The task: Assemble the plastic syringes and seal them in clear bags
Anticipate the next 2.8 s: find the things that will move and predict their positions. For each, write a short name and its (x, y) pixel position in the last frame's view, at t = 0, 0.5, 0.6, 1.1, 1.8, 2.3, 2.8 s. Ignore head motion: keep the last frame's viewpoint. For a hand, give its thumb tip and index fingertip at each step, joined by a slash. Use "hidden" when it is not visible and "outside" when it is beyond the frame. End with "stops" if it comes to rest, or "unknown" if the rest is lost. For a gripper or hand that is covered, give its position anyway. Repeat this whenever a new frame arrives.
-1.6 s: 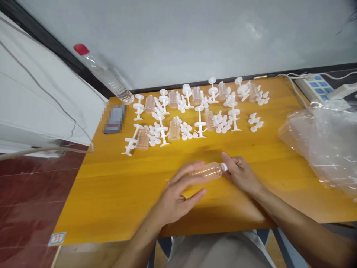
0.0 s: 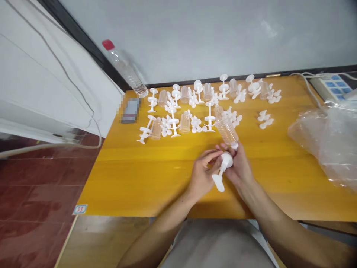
clear syringe barrel: (226, 128) (215, 140) (220, 143) (217, 161) stops
white syringe plunger: (221, 172) (214, 164) (196, 162) (195, 163) (192, 163) (195, 164) (193, 161)
white nozzle tip: (235, 146) (233, 149) (239, 150) (235, 157) stops
left hand: (224, 160)/(225, 154) (203, 174)/(199, 166) (190, 169)/(187, 163) (189, 162)/(188, 156) (208, 171)/(202, 156) (210, 176)/(204, 149) (208, 172)/(203, 155)
right hand: (235, 140)/(229, 146) (239, 139)/(226, 150) (243, 141)/(235, 152) (236, 148)/(235, 164) (237, 150)/(234, 167) (237, 150)/(232, 169) (240, 149)/(232, 169)

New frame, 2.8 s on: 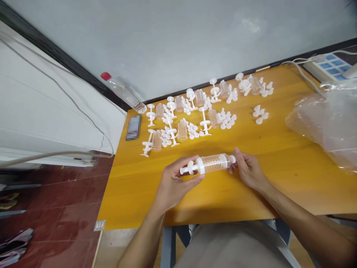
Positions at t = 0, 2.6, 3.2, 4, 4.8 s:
clear syringe barrel: (215, 163) (178, 168) (189, 170) (188, 174) (198, 171)
white syringe plunger: (191, 167) (156, 174) (169, 172) (168, 178) (180, 173)
white nozzle tip: (233, 159) (203, 161) (203, 168) (201, 172) hidden
small clear plastic bag: hidden (245, 154) (251, 167) (239, 170) (228, 167)
left hand: (205, 176)/(199, 160) (172, 176)/(162, 163) (183, 171)/(174, 163) (180, 177)/(172, 168) (190, 175)/(183, 163)
right hand: (234, 150)/(232, 170) (271, 188)/(252, 182) (222, 168)/(218, 161) (205, 169)/(199, 156) (204, 168)/(196, 164)

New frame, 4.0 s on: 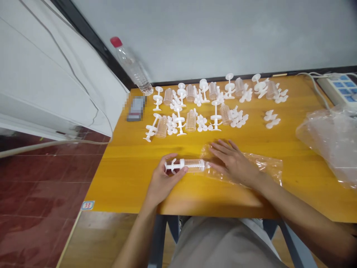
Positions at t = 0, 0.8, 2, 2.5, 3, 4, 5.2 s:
clear syringe barrel: (194, 166) (206, 164) (219, 155) (222, 155) (229, 174) (255, 163) (220, 158)
white syringe plunger: (175, 166) (190, 163) (213, 148) (220, 148) (209, 180) (261, 155) (214, 150)
small clear plastic bag: (248, 169) (239, 165) (211, 149) (228, 149) (231, 178) (259, 159) (225, 159)
left hand: (187, 168)/(177, 157) (198, 167)/(190, 153) (222, 179)/(199, 144) (231, 173)/(204, 127) (196, 159)/(193, 146) (257, 119)/(253, 133) (218, 167)/(216, 156)
right hand: (212, 164)/(207, 150) (213, 161)/(204, 157) (202, 164)/(228, 115) (245, 139)/(236, 149) (217, 174)/(214, 152) (255, 180)/(254, 118) (214, 174)/(220, 125)

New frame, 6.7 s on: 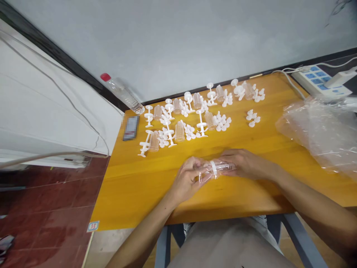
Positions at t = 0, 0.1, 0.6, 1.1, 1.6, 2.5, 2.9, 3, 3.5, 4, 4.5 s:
clear syringe barrel: (223, 167) (223, 167) (217, 163) (217, 165) (215, 153) (231, 172) (235, 162) (235, 160) (233, 159) (234, 153) hidden
white syringe plunger: (206, 171) (207, 171) (199, 163) (202, 163) (201, 148) (211, 172) (217, 165) (219, 162) (219, 162) (223, 156) hidden
small clear plastic bag: (215, 169) (215, 169) (207, 163) (212, 165) (205, 151) (224, 168) (226, 161) (226, 159) (225, 157) (226, 152) hidden
left hand: (209, 177)/(214, 172) (209, 175)/(214, 168) (200, 171)/(207, 161) (203, 167)/(211, 163) (184, 141)/(168, 112) (195, 169)/(195, 171) (211, 171)/(210, 160) (216, 170)/(215, 158) (220, 164)/(223, 158) (220, 156)/(220, 144) (230, 170)/(201, 137)
right hand: (223, 172)/(216, 167) (222, 173)/(216, 168) (218, 175)/(208, 160) (215, 178)/(204, 162) (217, 168)/(208, 146) (233, 173)/(218, 165) (229, 151)/(239, 151) (231, 147)/(238, 150) (232, 142)/(241, 153) (238, 134)/(245, 149) unknown

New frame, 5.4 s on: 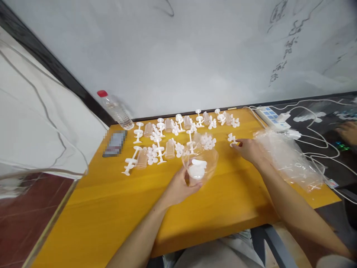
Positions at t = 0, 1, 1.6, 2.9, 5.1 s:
white nozzle tip: hidden hidden (226, 134) (226, 134) (200, 163)
right hand: (234, 145)/(235, 144) (229, 145)/(233, 151) (240, 138)/(242, 138) (223, 159)/(217, 156) (215, 171)/(203, 166)

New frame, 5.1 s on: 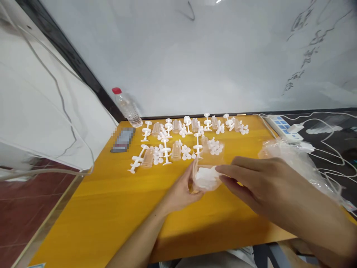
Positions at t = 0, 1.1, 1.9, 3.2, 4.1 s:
clear syringe barrel: (203, 181) (207, 202) (203, 207) (202, 210) hidden
white syringe plunger: (205, 175) (208, 183) (204, 186) (203, 188) hidden
small clear plastic bag: (207, 171) (208, 192) (205, 198) (203, 200) hidden
left hand: (204, 192)/(195, 158) (197, 168)/(194, 167) (192, 168)/(191, 165) (194, 173)/(189, 163) (222, 159)/(220, 154)
right hand: (230, 182)/(216, 176) (217, 164)/(218, 167) (213, 165)/(209, 161) (210, 171)/(210, 161) unknown

